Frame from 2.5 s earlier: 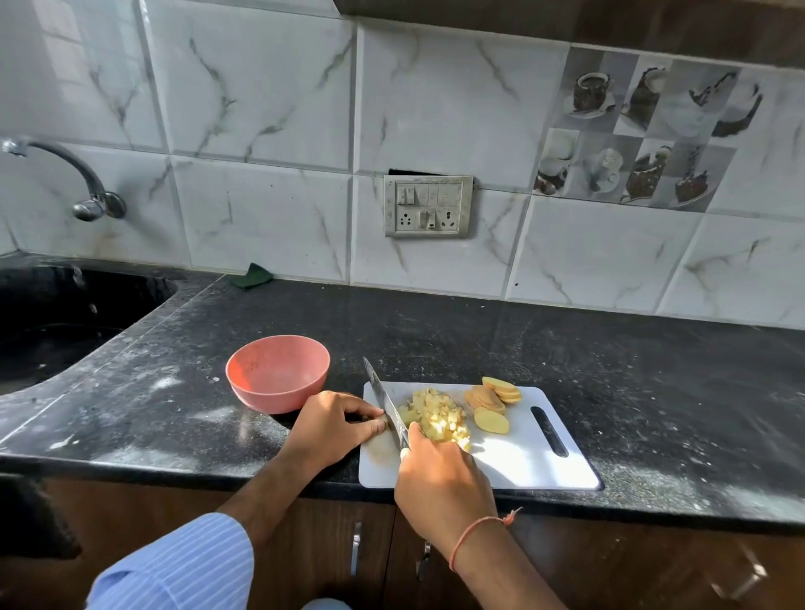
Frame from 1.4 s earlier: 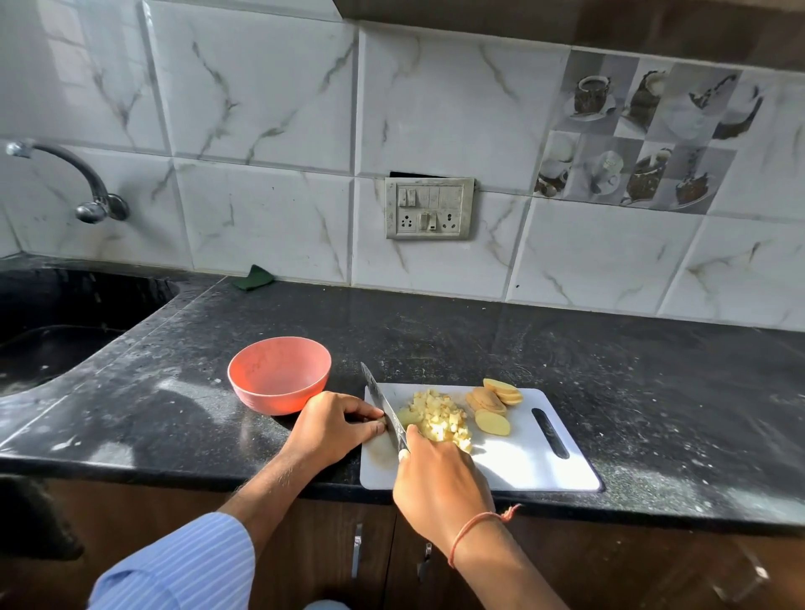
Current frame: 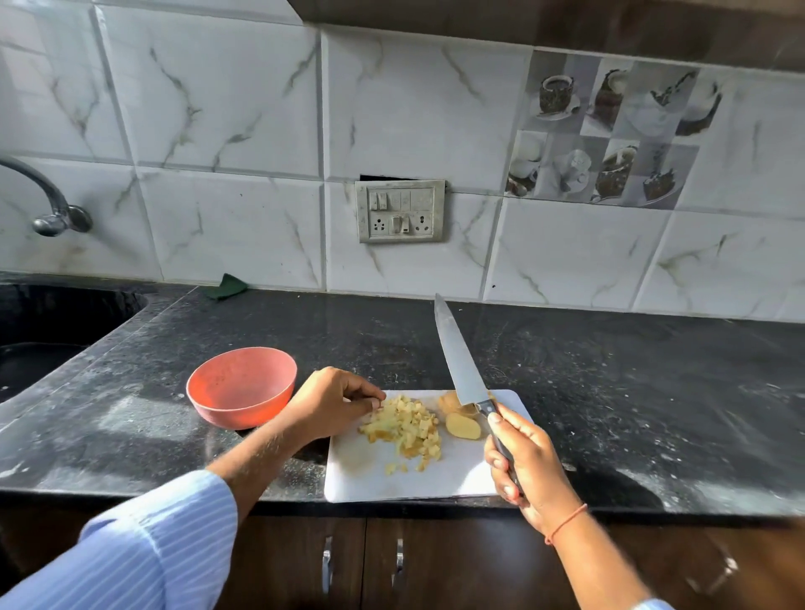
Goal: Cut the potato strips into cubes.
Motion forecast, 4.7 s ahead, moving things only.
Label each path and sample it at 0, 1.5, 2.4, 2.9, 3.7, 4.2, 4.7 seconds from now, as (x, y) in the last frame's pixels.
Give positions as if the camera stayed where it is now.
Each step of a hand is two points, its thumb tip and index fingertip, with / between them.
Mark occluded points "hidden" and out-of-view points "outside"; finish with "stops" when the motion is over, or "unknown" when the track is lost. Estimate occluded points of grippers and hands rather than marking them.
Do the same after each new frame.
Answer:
large kitchen knife: (464, 371) (486, 361) (377, 443) (386, 433) (363, 429) stops
larger potato slice: (463, 426) (447, 392) (345, 422) (351, 435) stops
left hand: (377, 404)/(383, 398) (443, 382)/(442, 391) (337, 411)/(343, 402) (354, 446)/(348, 419) stops
right hand: (490, 418)/(476, 406) (505, 410)/(489, 411) (408, 469)/(403, 447) (418, 461)/(415, 433) (397, 470)/(391, 432) (389, 460)/(388, 423) (395, 465)/(392, 430)

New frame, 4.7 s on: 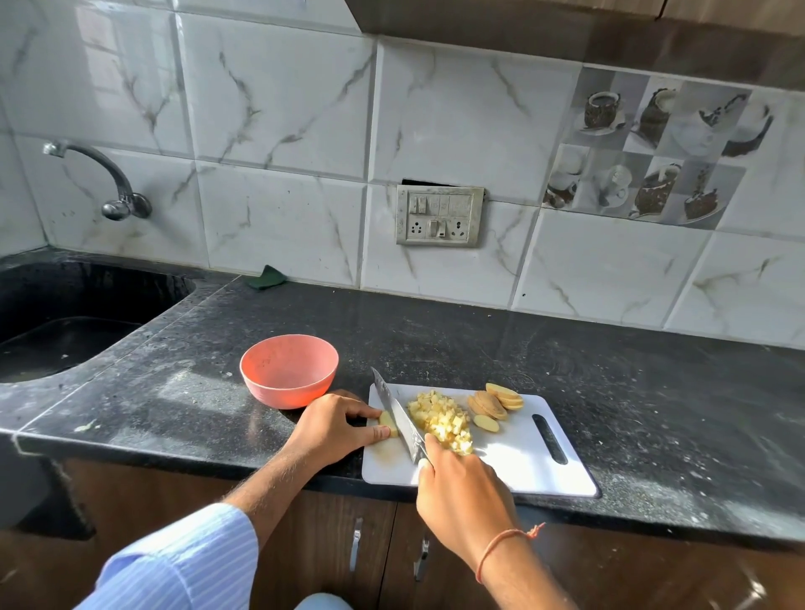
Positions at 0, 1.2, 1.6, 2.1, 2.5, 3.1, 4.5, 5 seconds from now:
large kitchen knife: (401, 419) (398, 412) (387, 406) (396, 414) (381, 404) (405, 397) (412, 411) (403, 410)
right hand: (432, 453)/(428, 421) (426, 446)/(426, 412) (409, 431)/(407, 428) (422, 451)/(423, 412) (405, 448)/(408, 405) (440, 429)/(424, 420) (443, 442)/(445, 454) (429, 438)/(427, 432)

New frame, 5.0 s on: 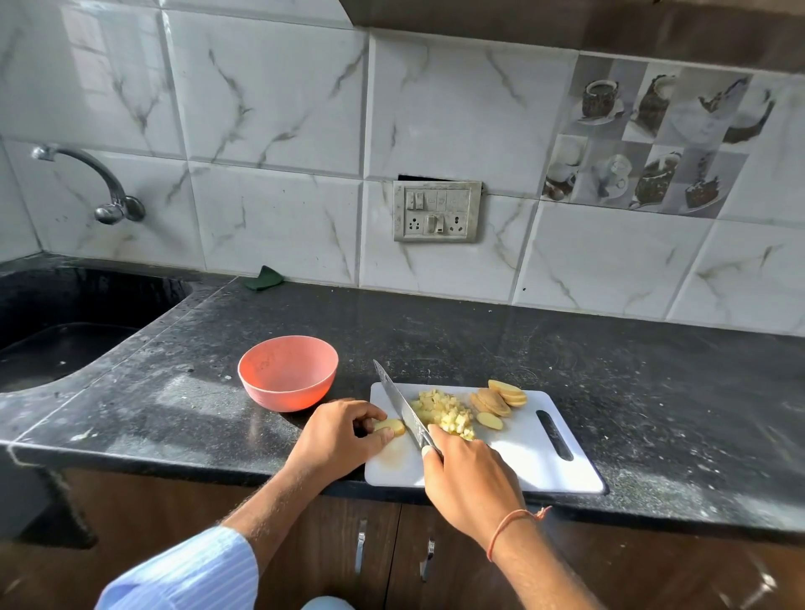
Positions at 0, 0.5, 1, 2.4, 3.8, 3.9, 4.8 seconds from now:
large kitchen knife: (405, 410) (395, 403) (404, 406) (399, 421) (386, 418) (381, 412) (484, 378)
right hand: (432, 438)/(430, 432) (419, 434)/(418, 430) (430, 437)/(429, 408) (430, 454)/(429, 419) (410, 454)/(412, 419) (405, 456)/(408, 410) (522, 413)/(507, 401)

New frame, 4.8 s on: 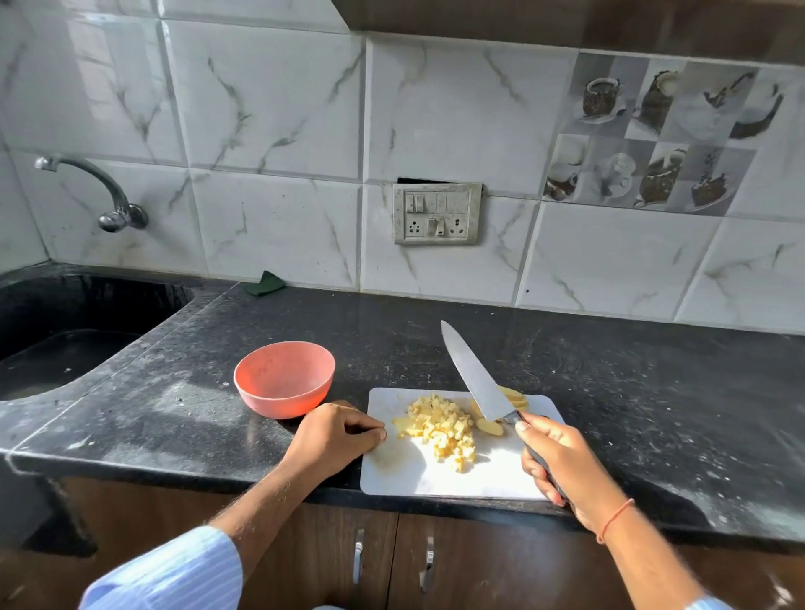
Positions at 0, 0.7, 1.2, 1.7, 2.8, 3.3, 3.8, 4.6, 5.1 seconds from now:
large kitchen knife: (482, 384) (528, 361) (528, 362) (494, 373) (427, 433) (422, 428) (414, 421) (401, 418) (409, 425)
small potato slice: (489, 426) (489, 426) (485, 395) (371, 407) (379, 434) (392, 432) stops
left hand: (382, 435)/(385, 429) (490, 415)/(471, 406) (492, 392)/(472, 402) (371, 398)/(378, 416) (383, 441)/(385, 418) (394, 442)/(388, 417) (394, 438)/(387, 421) (393, 450)/(401, 432) (386, 446)/(393, 439)
right hand: (522, 419)/(506, 407) (553, 413)/(534, 408) (554, 412)/(540, 399) (526, 424)/(519, 401) (465, 459)/(462, 435) (454, 454)/(456, 427) (445, 446)/(448, 415) (433, 462)/(430, 419) (439, 459)/(439, 420)

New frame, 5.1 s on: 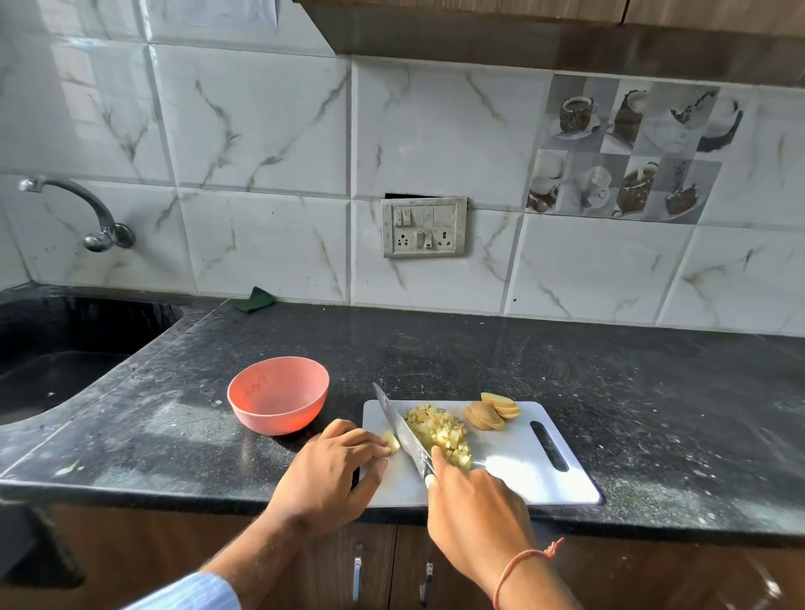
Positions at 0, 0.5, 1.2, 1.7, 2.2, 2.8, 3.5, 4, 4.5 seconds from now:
large kitchen knife: (405, 435) (396, 439) (397, 437) (387, 439) (390, 442) (415, 396) (432, 382) (424, 389) (412, 417)
left hand: (383, 457)/(389, 450) (383, 454)/(387, 452) (379, 455)/(388, 451) (379, 453)/(385, 453) (377, 455)/(386, 451) (374, 452)/(387, 449) (391, 440)/(405, 429) (391, 441)/(388, 434) (394, 441)/(390, 427)
right hand: (436, 468)/(434, 429) (433, 475)/(428, 429) (431, 477)/(432, 435) (420, 484)/(420, 432) (422, 492)/(418, 442) (453, 436)/(446, 416) (468, 431)/(463, 410) (461, 436)/(454, 412) (440, 453)/(436, 429)

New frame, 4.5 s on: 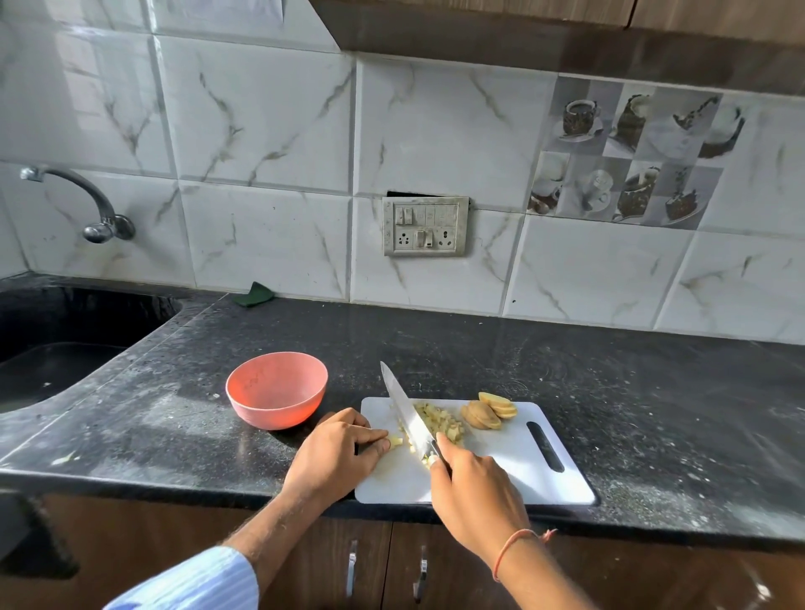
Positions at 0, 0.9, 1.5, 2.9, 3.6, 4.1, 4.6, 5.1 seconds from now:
large kitchen knife: (410, 415) (389, 425) (383, 426) (388, 428) (374, 429) (376, 429) (384, 434) (385, 436)
left hand: (391, 438)/(388, 425) (386, 441)/(384, 434) (382, 444)/(381, 436) (379, 442)/(378, 438) (374, 441)/(372, 441) (374, 443)/(375, 441) (380, 441)/(372, 442) (383, 444)/(373, 447)
right hand: (438, 451)/(434, 427) (412, 460)/(413, 431) (416, 468)/(412, 423) (413, 463)/(413, 424) (405, 473)/(400, 431) (406, 470)/(403, 428) (410, 463)/(412, 428) (417, 467)/(416, 424)

